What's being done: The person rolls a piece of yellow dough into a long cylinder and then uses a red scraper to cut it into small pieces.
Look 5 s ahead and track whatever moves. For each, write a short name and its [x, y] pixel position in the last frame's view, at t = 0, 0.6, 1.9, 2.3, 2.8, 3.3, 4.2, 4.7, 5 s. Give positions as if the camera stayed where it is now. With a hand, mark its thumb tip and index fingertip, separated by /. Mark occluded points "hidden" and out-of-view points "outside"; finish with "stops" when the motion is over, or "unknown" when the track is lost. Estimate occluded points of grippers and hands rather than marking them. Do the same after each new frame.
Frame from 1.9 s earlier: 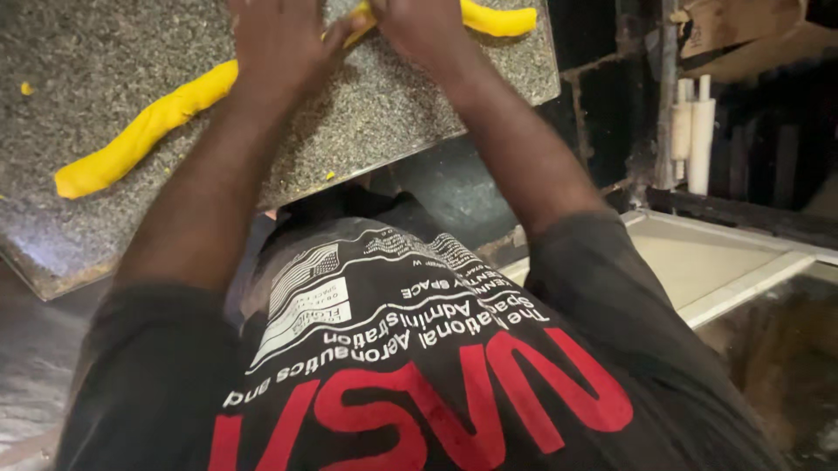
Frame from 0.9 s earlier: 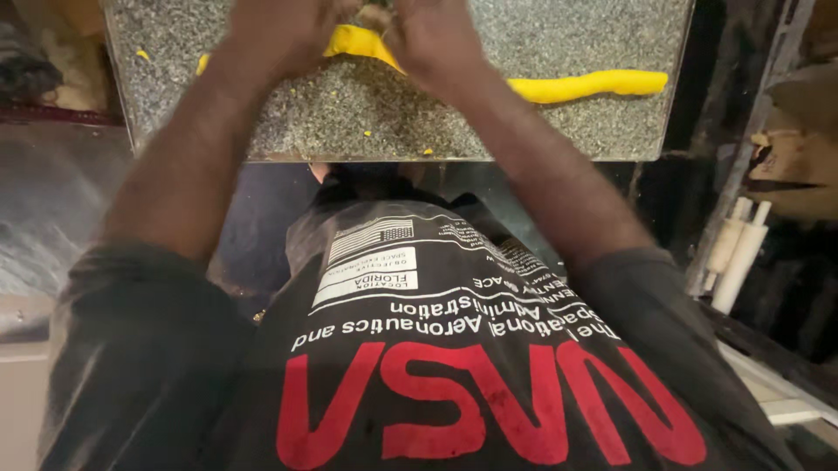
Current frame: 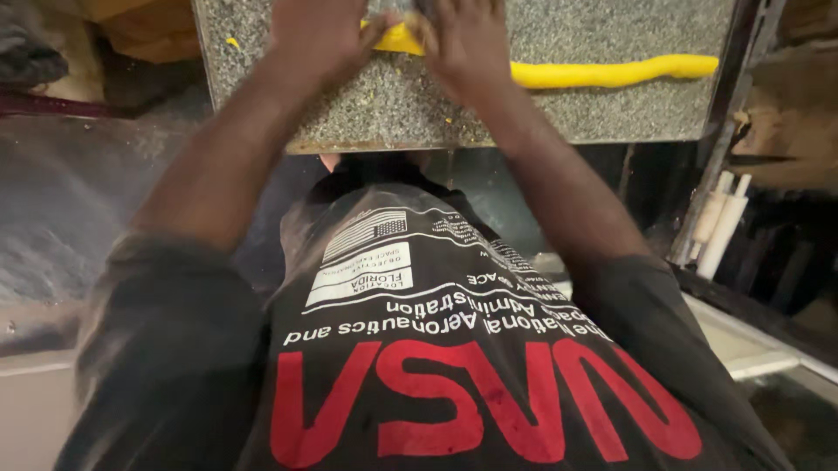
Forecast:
yellow dough rope: [516, 75] [488, 61] [449, 69] [489, 97] [501, 94] [423, 103] [344, 108] [334, 105] [364, 104]
left hand: [393, 33]/outside [339, 0]/outside [285, 27]/[260, 13] [352, 178]/[339, 117] [477, 183]/[476, 110] [432, 147]/[432, 79] [426, 171]/[420, 104] [486, 65]/[466, 8] [484, 177]/[488, 110]
right hand: [412, 30]/outside [367, 17]/outside [317, 46]/outside [441, 163]/[454, 112] [501, 155]/[527, 103] [431, 141]/[441, 82] [463, 170]/[476, 110] unknown

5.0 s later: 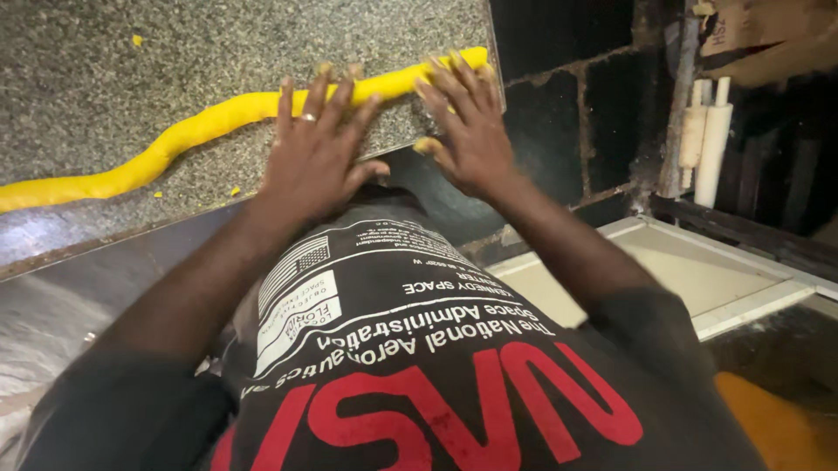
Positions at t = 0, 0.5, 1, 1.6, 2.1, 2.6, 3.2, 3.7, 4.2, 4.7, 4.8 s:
yellow dough rope: [229, 114] [271, 111] [251, 118] [254, 130] [294, 111] [397, 69] [399, 61] [363, 78] [372, 82] [274, 98] [263, 91]
left hand: [385, 165]/[370, 91] [300, 149]/[276, 92] [243, 90]/[205, 44] [278, 181]/[258, 130] [52, 146]/[16, 119] [166, 92]/[150, 76] [316, 184]/[299, 114] [311, 122]/[275, 54] [400, 131]/[377, 57] [365, 153]/[347, 80] [378, 131]/[363, 54]
right hand: [417, 138]/[421, 74] [410, 148]/[422, 88] [386, 130]/[390, 69] [390, 136]/[396, 77] [380, 109]/[376, 59] unknown

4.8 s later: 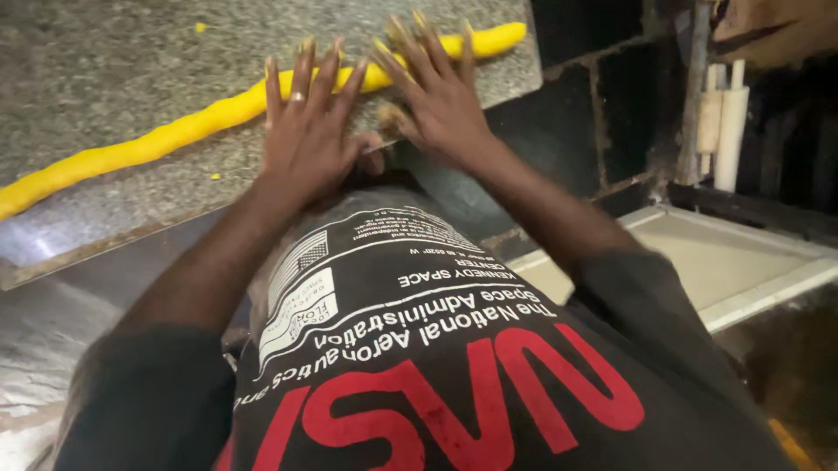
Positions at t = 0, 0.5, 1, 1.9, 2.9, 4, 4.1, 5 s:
yellow dough rope: [255, 99] [225, 127] [225, 140] [296, 108] [367, 98] [282, 140] [288, 136] [243, 167]
left hand: [372, 133]/[352, 57] [356, 164]/[326, 91] [326, 159]/[296, 103] [168, 211]/[105, 144] [217, 212]/[188, 160] [305, 180]/[279, 121] [307, 182]/[283, 121] [408, 145]/[370, 66]
right hand: [388, 115]/[387, 50] [438, 92]/[454, 37] [444, 102]/[449, 49] [221, 227]/[181, 158] [309, 185]/[304, 122] [384, 136]/[393, 76] [385, 138]/[395, 78] [396, 109]/[397, 46]

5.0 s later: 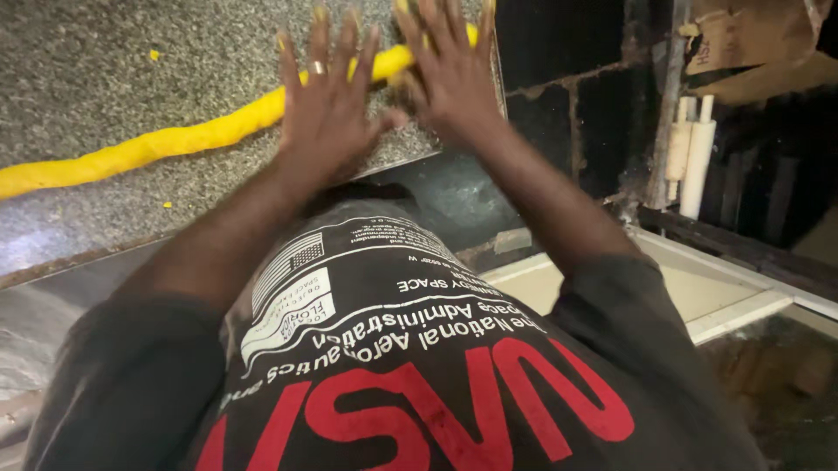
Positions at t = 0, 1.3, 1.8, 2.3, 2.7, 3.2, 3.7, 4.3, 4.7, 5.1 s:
yellow dough rope: [236, 126] [198, 110] [277, 112] [277, 112] [428, 90] [417, 74] [371, 77] [274, 86] [257, 85] [262, 84]
red plastic scraper: hidden hidden hidden outside [623, 96] [598, 99] [592, 80] [604, 86] [601, 114] [587, 117]
left hand: [405, 114]/[373, 32] [312, 128]/[296, 76] [125, 216]/[106, 206] [77, 125]/[62, 103] [305, 118]/[283, 51] [289, 159]/[262, 100] [368, 105]/[346, 36] [402, 75]/[387, 14] [394, 109]/[377, 29] [459, 82]/outside
right hand: [395, 80]/[400, 15] outside unknown

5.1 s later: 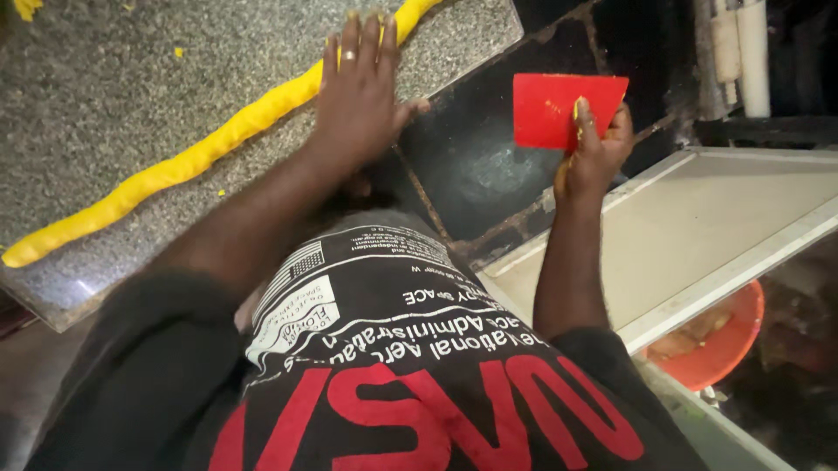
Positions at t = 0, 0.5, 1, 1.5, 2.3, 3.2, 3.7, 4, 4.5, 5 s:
yellow dough rope: [229, 136] [229, 131] [230, 127] [338, 89] [483, 54] [462, 75] stops
red plastic scraper: [566, 111] [561, 114] [568, 111] [577, 50] [407, 124] [298, 98] [331, 110] [331, 109] [329, 110] [336, 98]
right hand: [583, 101]/[595, 100] [580, 104]/[592, 102] [590, 105]/[601, 98] [583, 73]/[617, 30] [412, 130]/[433, 69] [316, 117]/[311, 64] [343, 102]/[343, 51] [343, 108]/[342, 48] [341, 108]/[338, 50] [343, 79]/[349, 58]

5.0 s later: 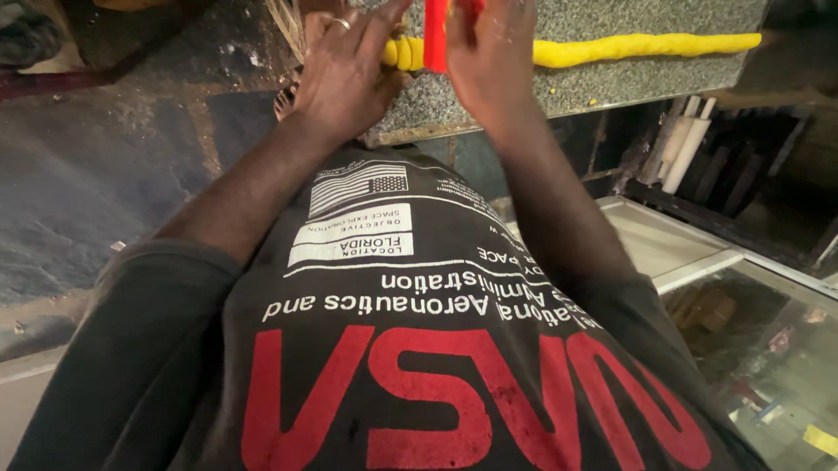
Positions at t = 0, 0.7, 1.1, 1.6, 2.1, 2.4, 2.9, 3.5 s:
red plastic scraper: [439, 29] [442, 41] [444, 42] [447, 44] [447, 44] [447, 44] [440, 38] [450, 45]
left hand: [400, 78]/outside [412, 79]/outside [410, 82]/[411, 2] [418, 81]/[415, 9] [422, 85]/[423, 9] [421, 81]/[428, 5] stops
right hand: [454, 10]/outside [453, 42]/outside unknown

